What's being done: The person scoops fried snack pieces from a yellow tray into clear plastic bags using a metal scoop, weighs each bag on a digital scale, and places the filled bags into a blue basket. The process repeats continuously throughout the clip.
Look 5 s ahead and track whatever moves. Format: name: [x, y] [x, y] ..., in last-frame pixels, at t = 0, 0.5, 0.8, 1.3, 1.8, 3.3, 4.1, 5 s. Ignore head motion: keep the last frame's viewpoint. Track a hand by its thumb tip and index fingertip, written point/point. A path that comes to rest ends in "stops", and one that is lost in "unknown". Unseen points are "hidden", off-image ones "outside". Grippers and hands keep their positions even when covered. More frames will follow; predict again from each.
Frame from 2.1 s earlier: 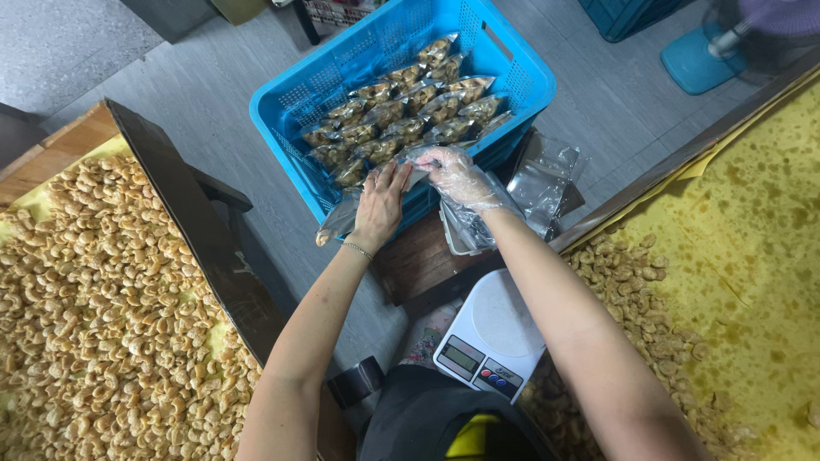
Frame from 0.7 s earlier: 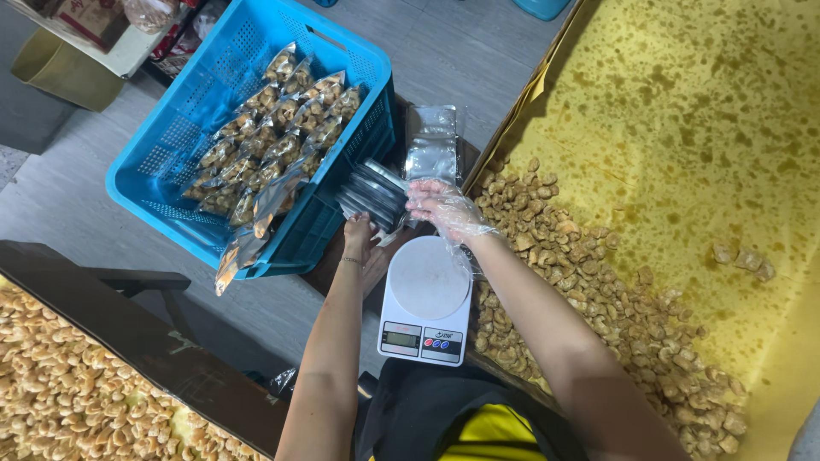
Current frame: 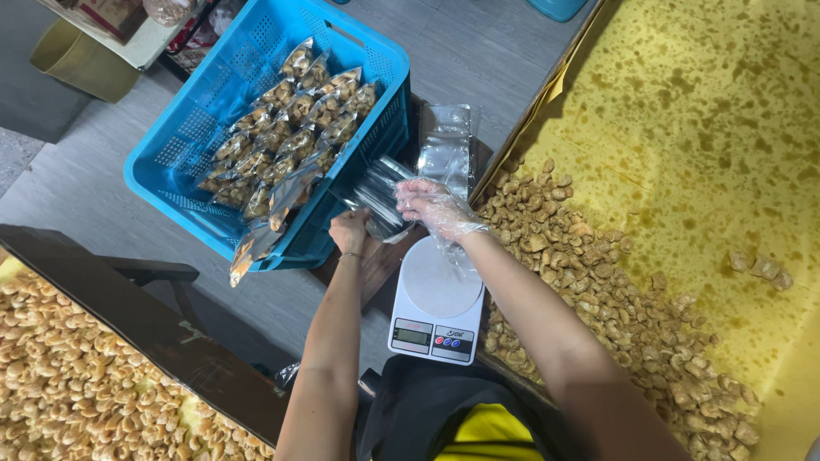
clear plastic snack bag with silver back: [369, 214] [445, 201] [558, 272] [583, 309] [574, 192] [584, 209] [608, 212] [614, 229]
left hand: [367, 212]/[363, 219] [487, 178]/[457, 197] [588, 217]/[564, 232] [620, 278]/[603, 284] [526, 148]/[525, 138] [565, 247]/[588, 204] [534, 167]/[534, 162] [540, 172]/[533, 182]
right hand: [405, 199]/[397, 188] [493, 169]/[483, 127] [573, 170]/[578, 140] [604, 192]/[616, 179] [632, 227]/[648, 210] [599, 238]/[593, 239] [703, 264]/[692, 243] [714, 282]/[704, 265]

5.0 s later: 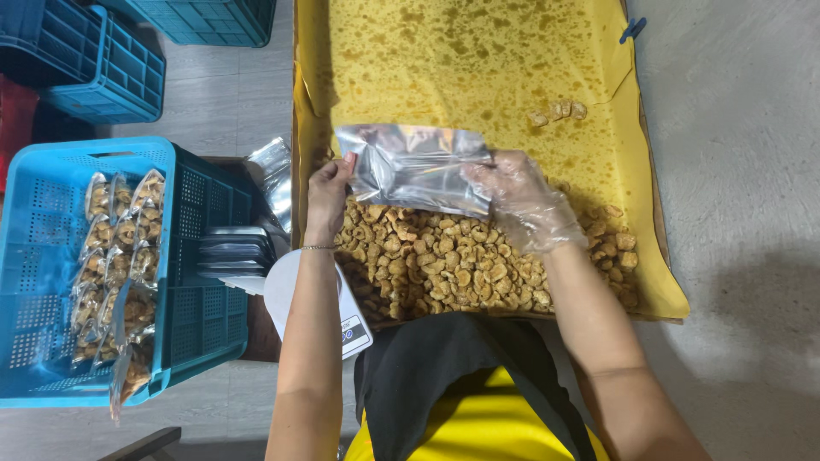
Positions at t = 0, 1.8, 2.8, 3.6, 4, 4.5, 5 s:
clear plastic snack bag with silver back: [414, 169] [332, 176] [378, 222] [416, 220] [392, 236] [372, 229] [390, 224]
left hand: [350, 158]/[354, 168] [312, 196]/[319, 152] [372, 239]/[364, 196] [424, 233]/[403, 196] [381, 245]/[378, 215] [363, 242]/[357, 215] [384, 245]/[375, 201]
right hand: [466, 171]/[459, 161] [409, 262]/[404, 233] [429, 208]/[417, 192] [412, 173]/[398, 153] [487, 122]/[503, 106] [411, 194]/[418, 179] [421, 208]/[414, 213]

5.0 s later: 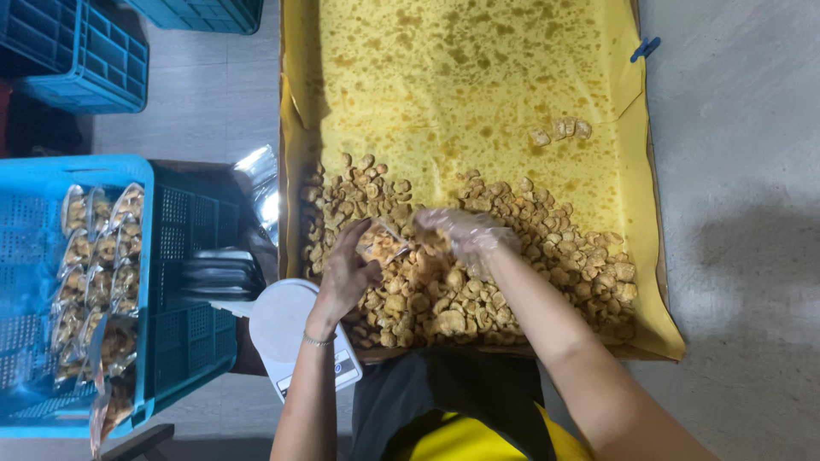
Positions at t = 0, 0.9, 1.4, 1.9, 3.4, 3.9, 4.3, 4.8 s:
clear plastic snack bag with silver back: [383, 245] [412, 223] [405, 294] [363, 302] [417, 255] [409, 252] [418, 232] [421, 236]
left hand: [376, 267]/[368, 220] [414, 238]/[393, 198] [388, 313]/[393, 269] [356, 325]/[356, 281] [405, 273]/[402, 234] [395, 270]/[395, 231] [407, 260]/[406, 209] [416, 239]/[413, 208]
right hand: [416, 225]/[409, 229] [422, 185]/[401, 179] [384, 194]/[381, 189] [339, 213]/[340, 205] [535, 139]/[540, 132] [439, 223]/[443, 210] [453, 198]/[443, 171] [423, 200]/[427, 172]

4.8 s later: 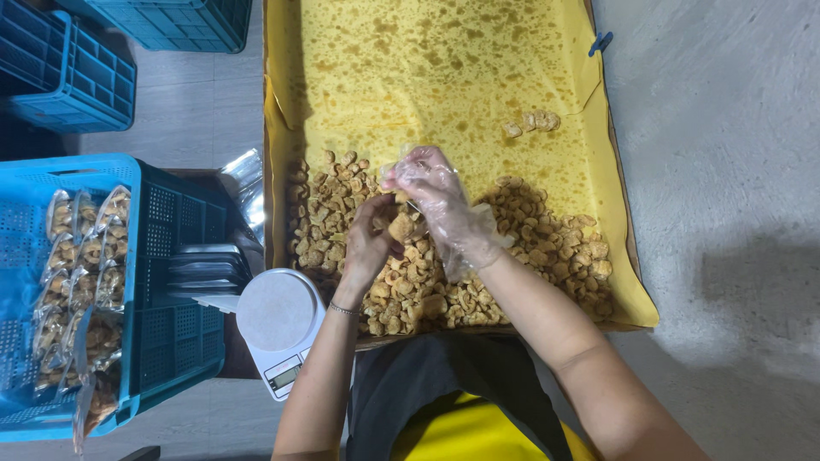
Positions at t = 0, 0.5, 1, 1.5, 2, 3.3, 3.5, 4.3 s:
clear plastic snack bag with silver back: [401, 223] [385, 232] [386, 242] [382, 228] [387, 232] [384, 224] [381, 226] [348, 243]
left hand: [396, 225]/[392, 196] [367, 251]/[373, 205] [372, 258]/[377, 219] [375, 247]/[374, 205] [372, 234]/[379, 206] [374, 240]/[372, 204] [364, 237]/[369, 204] [324, 252]/[327, 212]
right hand: [399, 183]/[402, 157] [522, 144]/[521, 139] [474, 198]/[476, 198] [421, 189]/[411, 186] [455, 148]/[446, 131] [391, 226]/[375, 201] [386, 196]/[363, 169] [413, 179]/[404, 168]

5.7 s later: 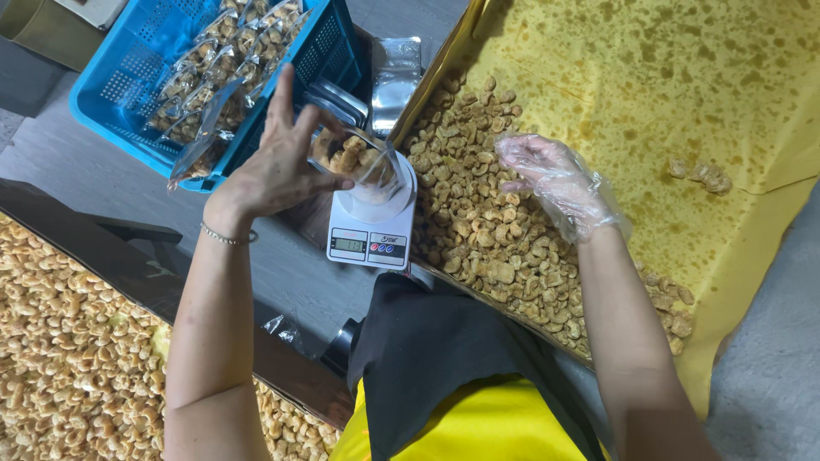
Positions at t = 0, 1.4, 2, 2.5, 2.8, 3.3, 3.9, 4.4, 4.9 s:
clear plastic snack bag with silver back: [359, 163] [542, 59] [539, 61] [521, 67] [519, 69] [515, 79] [500, 86] [497, 87] [525, 107]
left hand: [351, 187]/[338, 132] outside [547, 4]/[529, 2] [548, 35]/[515, 20] [550, 32]/[523, 6] [523, 47]/[531, 40] [502, 55]/[499, 50] [492, 67]/[501, 49] [533, 67]/[516, 61]
right hand: [506, 152]/[498, 143] [566, 116]/[545, 115] [563, 119]/[533, 117] [543, 129]/[519, 124] [541, 134]/[518, 127] [542, 138]/[516, 125] [534, 138]/[513, 126] [533, 139]/[511, 122] [564, 161]/[526, 163]

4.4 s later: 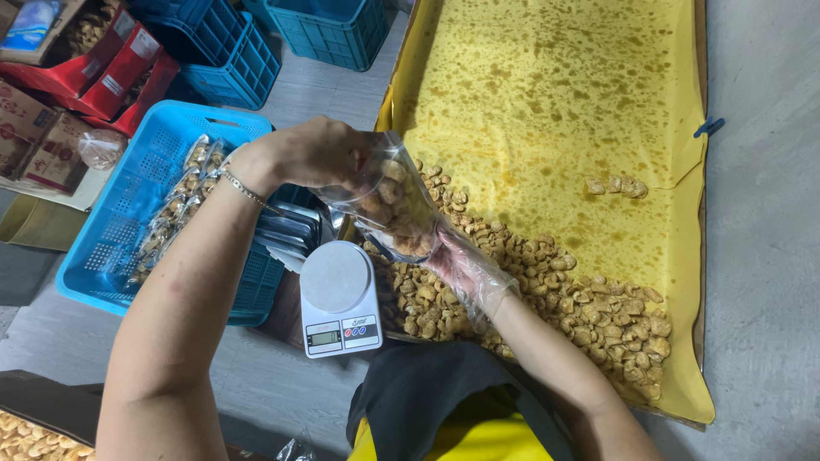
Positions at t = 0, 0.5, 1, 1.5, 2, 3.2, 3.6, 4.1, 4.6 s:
clear plastic snack bag with silver back: [388, 199] [409, 212] [438, 302] [445, 307] [441, 307] [305, 254] [205, 213] [237, 216] [238, 229]
left hand: [368, 193]/[375, 174] [394, 188]/[383, 184] [425, 255]/[409, 256] [427, 247]/[427, 238] [446, 239]/[445, 237] [239, 246]/[254, 221] [163, 224]/[157, 201] [224, 226]/[205, 208] [292, 254]/[274, 258]
right hand: [437, 228]/[421, 215] [458, 246]/[437, 250] [434, 254]/[437, 247] [441, 249]/[443, 251] [449, 244]/[445, 249] [276, 217]/[267, 204] [181, 185]/[162, 186] [240, 191]/[216, 195] [283, 204]/[273, 196]

